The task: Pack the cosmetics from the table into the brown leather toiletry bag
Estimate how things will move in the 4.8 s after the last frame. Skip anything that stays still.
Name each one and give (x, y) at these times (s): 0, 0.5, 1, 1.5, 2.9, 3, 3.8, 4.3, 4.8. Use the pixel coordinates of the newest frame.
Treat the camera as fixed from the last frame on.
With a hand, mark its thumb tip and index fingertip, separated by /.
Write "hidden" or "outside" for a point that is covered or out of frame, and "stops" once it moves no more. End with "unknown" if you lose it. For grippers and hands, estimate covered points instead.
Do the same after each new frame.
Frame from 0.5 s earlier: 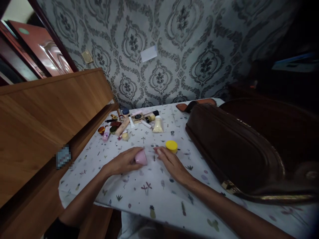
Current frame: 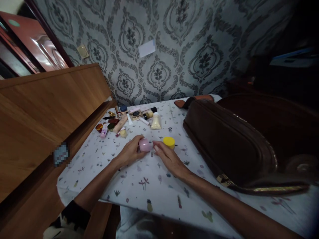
pink jar: (145, 145) (151, 147) (154, 149) (153, 147) (153, 157) (153, 159) (264, 116) (249, 117) (223, 126)
left hand: (146, 152)/(145, 138) (158, 153)/(148, 136) (161, 155)/(157, 139) (159, 156)/(153, 140) (160, 164)/(156, 144) (160, 165)/(157, 145) (260, 137)/(240, 84) (252, 155)/(268, 135) (247, 155)/(264, 132)
right hand: (154, 146)/(150, 143) (160, 137)/(150, 143) (154, 145)/(151, 138) (155, 145)/(150, 140) (155, 143)/(150, 159) (155, 142)/(150, 160) (295, 124)/(256, 115) (245, 126)/(251, 114) (223, 130)/(224, 127)

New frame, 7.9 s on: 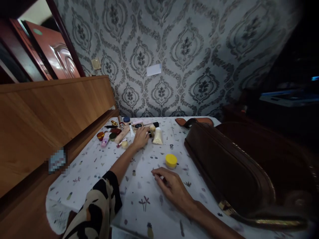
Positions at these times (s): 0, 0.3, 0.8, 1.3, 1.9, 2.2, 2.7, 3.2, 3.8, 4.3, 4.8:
silver-capped tube with red band: (120, 120) (120, 120) (120, 120) (120, 120) (120, 120) (120, 120) (120, 120) (120, 120) (131, 126) (146, 134) (150, 139)
slim white tube: (142, 136) (142, 136) (142, 136) (142, 136) (142, 136) (142, 136) (142, 136) (142, 136) (142, 136) (142, 136) (129, 132)
left hand: (148, 134)/(150, 131) (151, 137)/(151, 131) (151, 132)/(149, 129) (133, 134)/(131, 130) (130, 136)/(128, 132) (127, 136)/(125, 132) (130, 135)/(128, 131) (126, 128)/(123, 125) (124, 122)/(124, 120) (153, 145)/(155, 144) (142, 142)/(140, 141)

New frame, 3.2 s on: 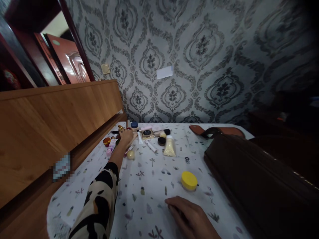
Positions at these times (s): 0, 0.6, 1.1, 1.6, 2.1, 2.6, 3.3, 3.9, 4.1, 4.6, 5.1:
square gold compact with black center: (147, 133) (147, 133) (147, 133) (147, 133) (147, 133) (148, 136) (150, 140) (147, 145) stops
silver-capped tube with red band: (128, 124) (140, 132) (156, 144) (164, 150) stops
slim white tube: (151, 147) (151, 147) (151, 147) (137, 140) stops
left hand: (133, 134)/(131, 131) (132, 128)/(132, 126) (164, 158)/(167, 157) (151, 152)/(149, 150) (157, 153)/(156, 148) (151, 137)/(150, 132) (150, 137)/(148, 133) (151, 135)/(151, 129) (154, 133)/(160, 125) (155, 134)/(156, 128) unknown
right hand: (172, 206)/(163, 204) (172, 206)/(163, 204) (171, 206)/(162, 205) (171, 207)/(163, 206) (171, 207)/(162, 207) (172, 207)/(162, 206) (172, 208)/(162, 206) (173, 209)/(163, 207) (174, 210)/(164, 208) stops

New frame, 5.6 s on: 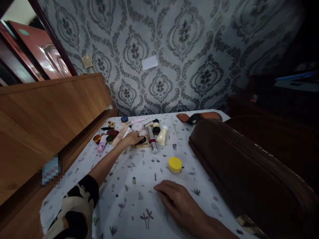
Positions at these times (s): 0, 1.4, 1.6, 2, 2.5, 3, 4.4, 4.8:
square gold compact with black center: (142, 141) (145, 144) (145, 145) (142, 139) (139, 136) (135, 134) stops
round pale pink compact: (138, 127) (133, 142) (132, 145) (130, 145) stops
left hand: (142, 137)/(138, 137) (135, 148)/(133, 139) (136, 152)/(131, 141) (142, 146)/(138, 141) (147, 144)/(148, 134) (151, 133)/(151, 128) (160, 132)/(161, 126) (160, 133)/(161, 125)

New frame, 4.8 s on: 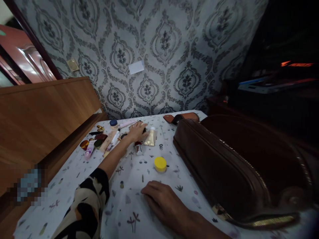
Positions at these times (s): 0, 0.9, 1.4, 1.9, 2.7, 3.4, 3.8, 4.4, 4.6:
yellow-lidded jar: (160, 164) (160, 164) (160, 164) (160, 164) (160, 164) (159, 165) (152, 154) (148, 154) (148, 154)
square gold compact with black center: (125, 137) (125, 137) (128, 138) (131, 146) (136, 149) (136, 162) (136, 167) (134, 176) (134, 175)
left hand: (148, 134)/(148, 127) (144, 129)/(145, 127) (129, 145)/(127, 137) (130, 153)/(127, 141) (135, 144)/(133, 140) (131, 154)/(134, 154) (129, 157)/(133, 155) (124, 154)/(130, 160) (128, 157)/(135, 156)
right hand: (147, 196)/(141, 200) (147, 195)/(141, 199) (146, 194)/(141, 198) (146, 194)/(142, 198) (147, 193)/(140, 196) (158, 170)/(161, 156) (151, 158)/(152, 148) (138, 172)/(141, 165) (132, 191)/(137, 161)

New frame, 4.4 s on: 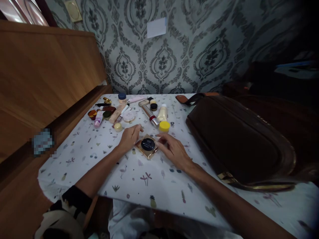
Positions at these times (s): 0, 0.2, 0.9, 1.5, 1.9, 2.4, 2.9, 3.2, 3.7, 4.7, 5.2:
square gold compact with black center: (148, 145) (148, 145) (143, 149) (147, 152) (146, 151) (145, 150) (149, 147) (149, 143) (150, 140) (155, 145) (157, 145)
left hand: (140, 124)/(144, 132) (145, 127)/(150, 129) (145, 127)/(150, 132) (146, 127)/(153, 129) (146, 127)/(153, 132) (142, 121)/(149, 131) (148, 126)/(154, 133) (145, 123)/(152, 132) (145, 126)/(147, 129) (152, 133)/(157, 137) (155, 137)/(158, 138)
right hand: (155, 142)/(156, 137) (147, 157)/(151, 133) (149, 154)/(150, 141) (148, 163)/(148, 137) (154, 154)/(152, 137) (148, 162)/(149, 145) (154, 154)/(150, 134) (154, 153)/(154, 128) (159, 141)/(157, 131) (159, 148)/(156, 140) (157, 153)/(159, 149)

